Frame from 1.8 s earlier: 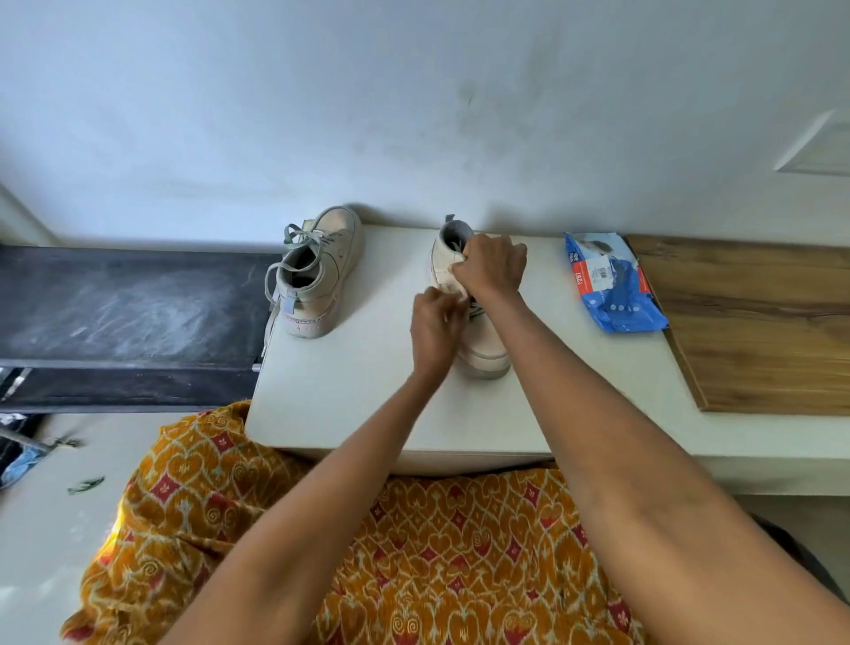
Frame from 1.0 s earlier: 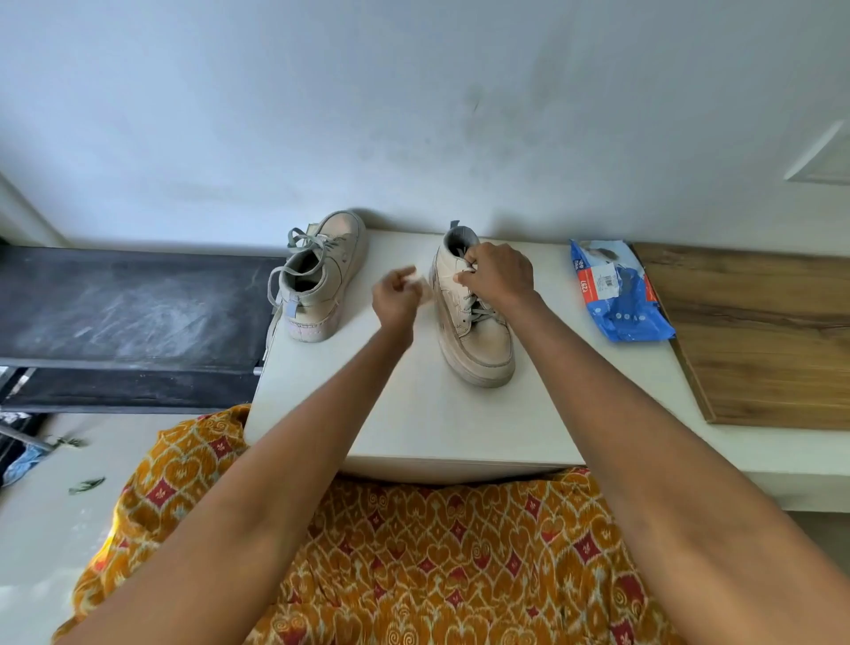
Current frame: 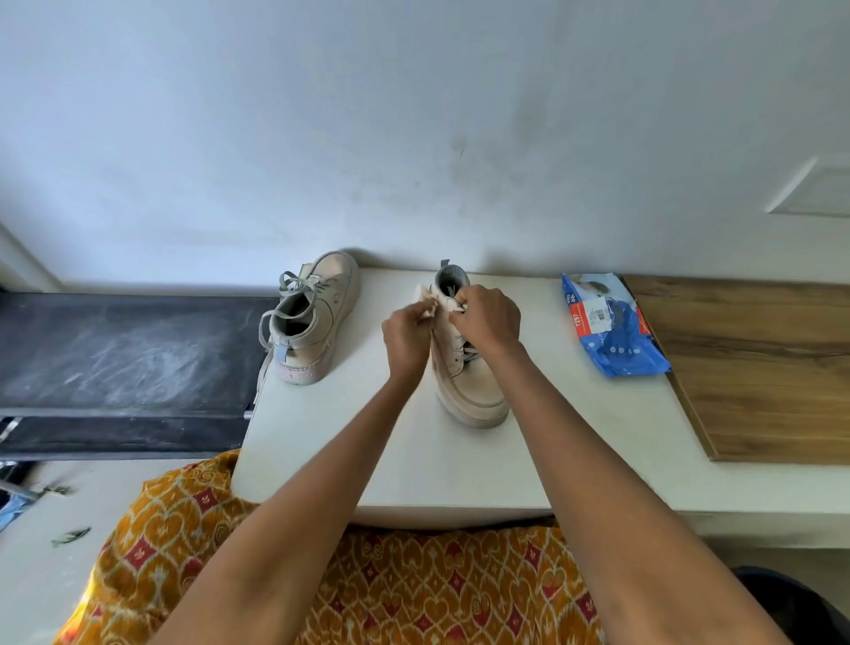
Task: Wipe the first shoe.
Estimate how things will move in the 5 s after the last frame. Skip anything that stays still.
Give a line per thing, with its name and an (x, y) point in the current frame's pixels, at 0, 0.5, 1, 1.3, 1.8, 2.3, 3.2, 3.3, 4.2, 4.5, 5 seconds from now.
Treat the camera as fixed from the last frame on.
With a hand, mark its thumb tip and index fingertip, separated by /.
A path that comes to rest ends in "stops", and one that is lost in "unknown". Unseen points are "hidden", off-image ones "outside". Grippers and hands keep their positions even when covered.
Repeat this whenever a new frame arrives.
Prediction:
beige high-top sneaker: (465, 348) (461, 348) (461, 347) (462, 345) (460, 344) (464, 343) (454, 351) stops
crumpled white wet wipe: (426, 298) (425, 313) (428, 337) (417, 306) (466, 383) (465, 361) (462, 394) (455, 373) (465, 402) (437, 385) (456, 391)
left hand: (428, 316)/(431, 303) (418, 324)/(420, 312) (422, 359)/(428, 343) (419, 320)/(425, 311) (455, 394)/(473, 374) (448, 372)/(456, 363) (436, 397)/(446, 392) (439, 377)/(439, 379) (444, 405)/(450, 396) (437, 381)/(428, 378) (472, 322)/(470, 295)
right hand: (461, 311)/(462, 309) (461, 323)/(454, 290) (458, 325)/(453, 302) (462, 322)/(451, 292) (459, 319)/(448, 294) (498, 345)/(491, 330) (474, 370)/(475, 354) (474, 369)/(474, 355) (474, 376)/(474, 358) (435, 399)/(434, 374) (460, 425)/(454, 416)

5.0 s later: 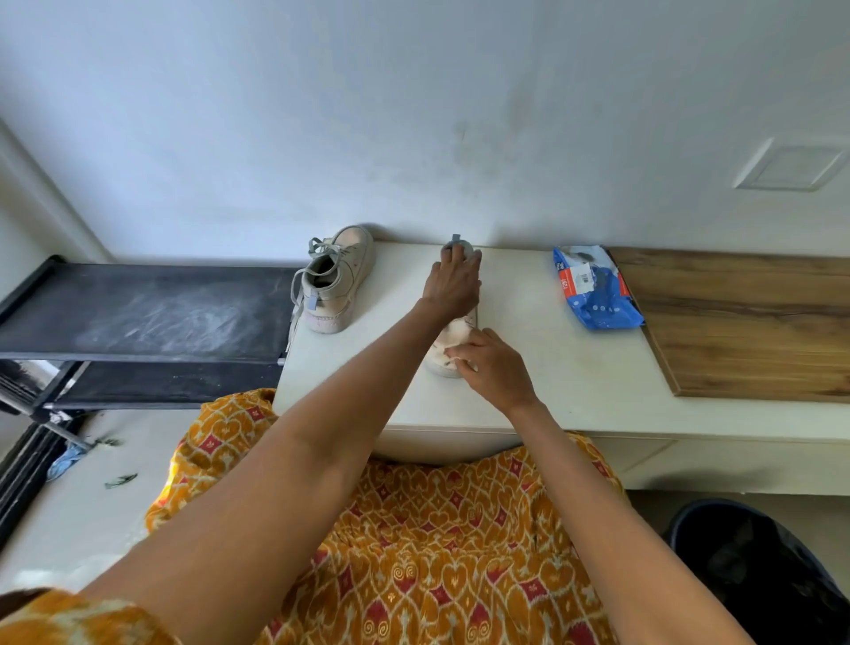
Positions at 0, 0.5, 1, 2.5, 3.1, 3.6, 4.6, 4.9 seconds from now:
crumpled white wet wipe: (456, 334) (455, 334) (457, 334) (532, 323) (489, 332) (519, 330) (496, 315) (509, 337)
left hand: (469, 277)/(468, 256) (451, 282)/(456, 266) (458, 286)/(472, 282) (468, 296)/(478, 291) (469, 298)/(479, 289) (467, 305)/(480, 301) (477, 303)/(489, 295) (494, 312)/(493, 302)
right hand: (459, 361)/(454, 354) (461, 346)/(452, 349) (467, 344)/(461, 337) (539, 326)/(538, 322) (481, 333)/(472, 334) (532, 326)/(523, 329) (506, 326)/(507, 318) (510, 337)/(511, 342)

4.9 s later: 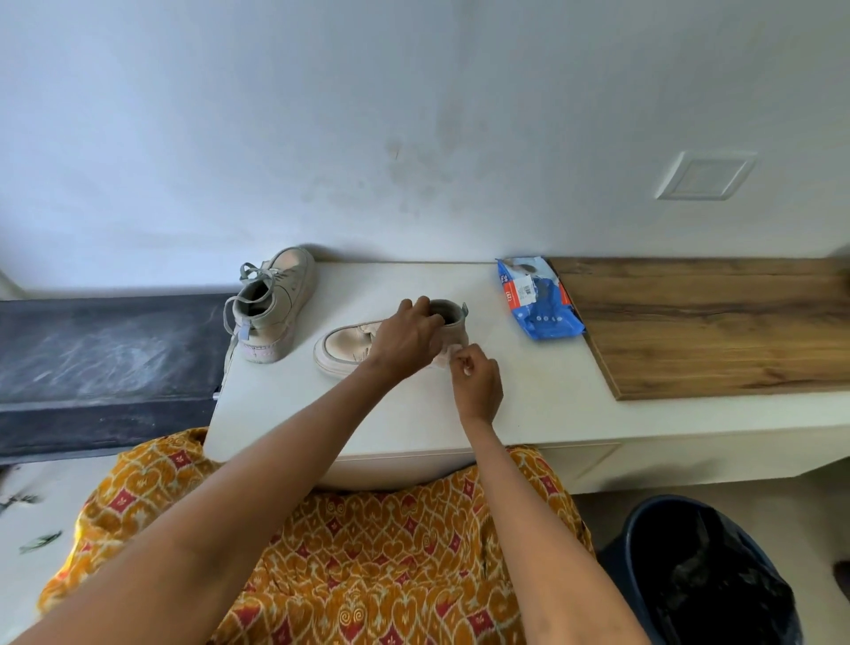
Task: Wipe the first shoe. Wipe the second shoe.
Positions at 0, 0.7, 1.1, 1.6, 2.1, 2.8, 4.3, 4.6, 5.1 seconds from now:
beige high-top sneaker: (396, 342) (400, 337) (401, 338) (401, 335) (401, 335) (391, 330) (402, 298) stops
beige high-top sneaker: (272, 305) (272, 305) (272, 305) (272, 305) (272, 305) (272, 305) (272, 305) (272, 304) (286, 325)
crumpled white wet wipe: (456, 354) (465, 326) (462, 322) (440, 359) (454, 344) (425, 345) (391, 272) (295, 289) (318, 322)
left hand: (437, 331)/(437, 320) (416, 345)/(429, 340) (421, 358)/(433, 328) (397, 354)/(404, 319) (410, 354)/(400, 323) (387, 350)/(382, 324) (351, 303)/(348, 288) (236, 300)/(235, 288) (256, 335)/(264, 319)
right hand: (457, 354)/(458, 359) (475, 333)/(469, 324) (475, 329)/(462, 316) (449, 353)/(448, 369) (450, 348)/(455, 353) (434, 351)/(428, 337) (404, 279)/(395, 291) (298, 296)/(288, 294) (324, 326)/(312, 321)

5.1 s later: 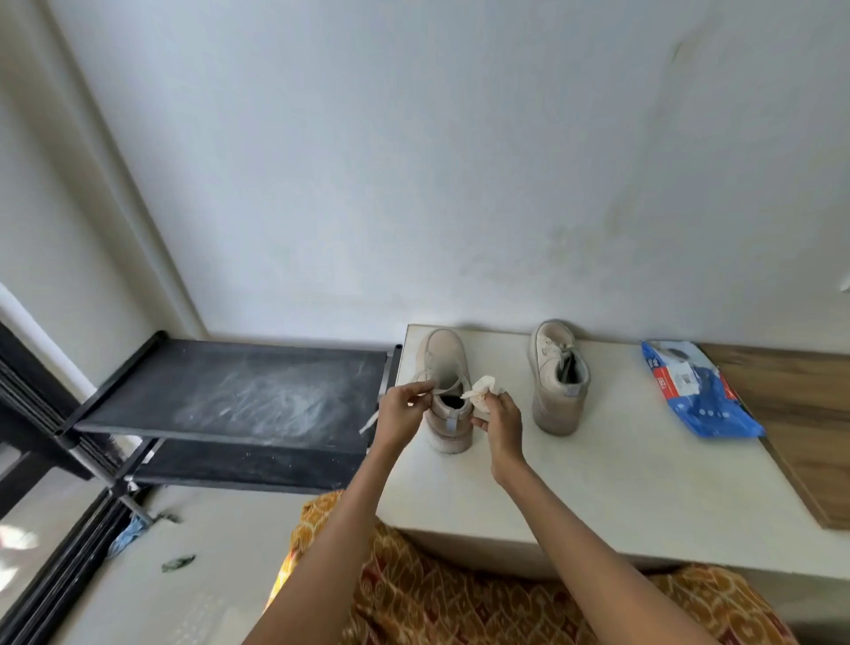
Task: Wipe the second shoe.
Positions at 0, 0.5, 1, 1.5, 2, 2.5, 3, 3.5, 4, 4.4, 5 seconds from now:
beige high-top sneaker: (446, 390) (475, 436) (472, 433) (469, 432) (470, 431) (474, 434) (471, 437) (474, 438) (471, 437) (473, 440) (469, 418)
crumpled white wet wipe: (482, 392) (538, 415) (528, 418) (514, 412) (521, 416) (538, 425) (534, 426) (536, 424) (529, 431) (537, 439) (492, 421)
left hand: (425, 399)/(431, 383) (464, 395)/(463, 401) (477, 440)/(480, 434) (409, 426)/(415, 405) (453, 395)/(457, 399) (479, 408)/(478, 411) (466, 426)/(475, 422) (526, 433)/(497, 395) (469, 435)/(468, 434) (491, 455)/(479, 437) (428, 432)/(430, 421)
right hand: (488, 397)/(477, 390) (546, 418)/(530, 413) (537, 425)/(521, 422) (523, 416)/(507, 417) (528, 423)/(512, 424) (549, 432)/(532, 423) (541, 433)/(525, 428) (541, 430)/(527, 429) (542, 436)/(525, 439) (543, 444)/(543, 427) (505, 423)/(492, 409)

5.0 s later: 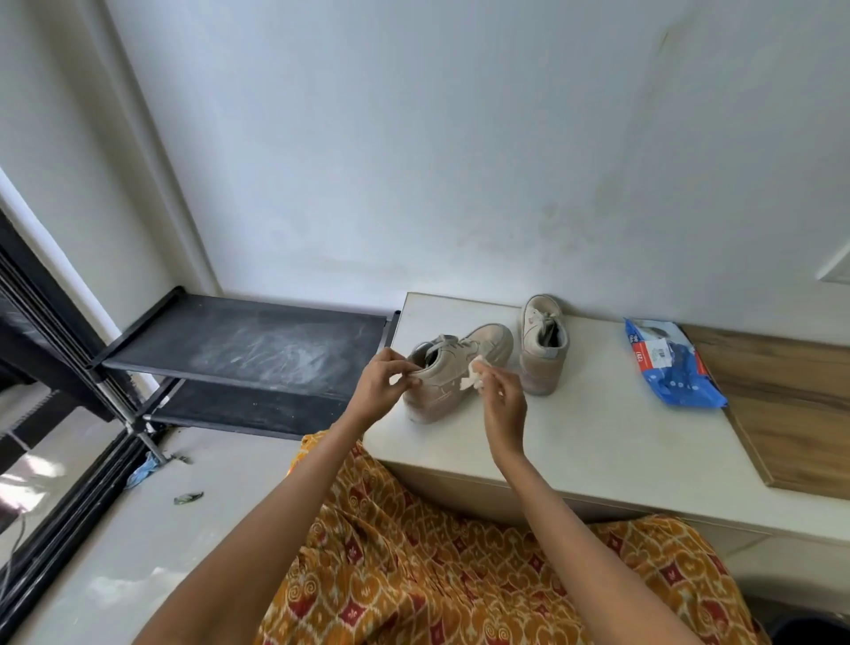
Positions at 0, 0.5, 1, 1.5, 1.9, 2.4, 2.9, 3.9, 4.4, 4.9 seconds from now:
beige high-top sneaker: (454, 371) (449, 373) (451, 366) (455, 362) (459, 358) (459, 357) (456, 351) (449, 362) stops
crumpled white wet wipe: (474, 374) (470, 366) (453, 370) (447, 369) (449, 367) (434, 387) (447, 374) (441, 353) (437, 364) (431, 372)
left hand: (417, 381)/(420, 373) (415, 383)/(416, 374) (423, 378)/(422, 377) (430, 382)/(427, 379) (435, 372)/(430, 378) (431, 376)/(427, 373) (433, 374)/(436, 368) (409, 364)/(408, 357) (412, 365)/(410, 360) (419, 367)/(416, 361)
right hand: (485, 375)/(475, 364) (473, 370)/(476, 356) (456, 372)/(456, 363) (451, 367)/(451, 365) (447, 367)/(449, 362) (440, 386)/(440, 380) (450, 375)/(451, 372) (442, 363)/(442, 348) (443, 383)/(434, 374) (440, 390)/(426, 381)

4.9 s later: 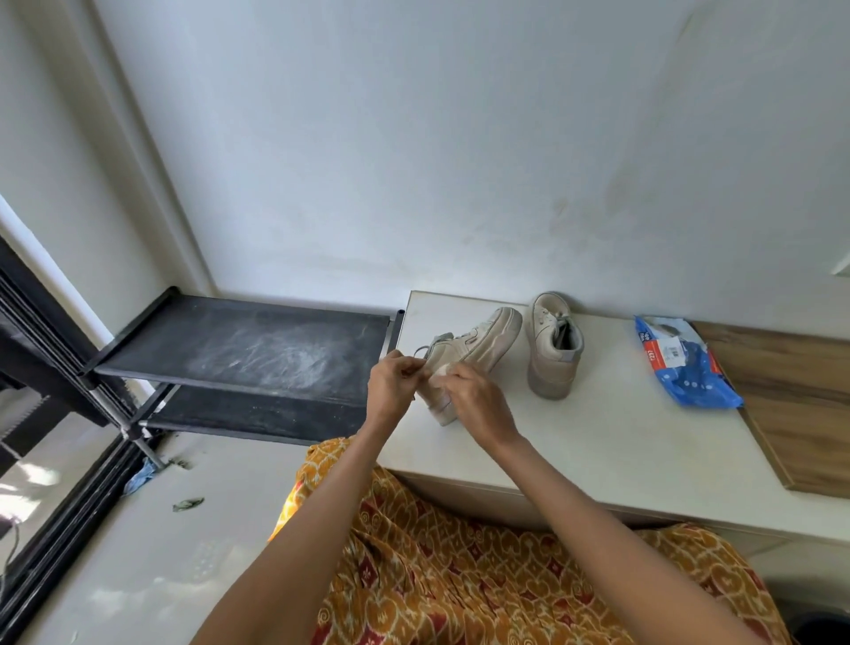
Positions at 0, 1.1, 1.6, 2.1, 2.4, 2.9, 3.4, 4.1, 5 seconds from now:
beige high-top sneaker: (465, 362) (446, 371) (447, 366) (447, 366) (444, 368) (449, 368) (446, 368) (440, 365) (451, 365)
crumpled white wet wipe: (441, 376) (450, 356) (456, 345) (448, 344) (483, 357) (480, 365) (469, 367) (488, 357) (492, 354)
left hand: (427, 371)/(424, 365) (403, 369)/(408, 365) (396, 390)/(407, 383) (399, 378)/(410, 376) (386, 384)/(402, 376) (393, 379)/(405, 373) (386, 375)/(401, 364) (379, 369)/(388, 362) (400, 366)/(398, 367)
right hand: (450, 396)/(436, 386) (450, 361)/(444, 356) (462, 349)/(453, 339) (452, 345)/(448, 345) (492, 353)/(487, 355) (491, 365)/(478, 359) (470, 366)/(467, 363) (500, 353)/(493, 355) (509, 354)/(496, 350)

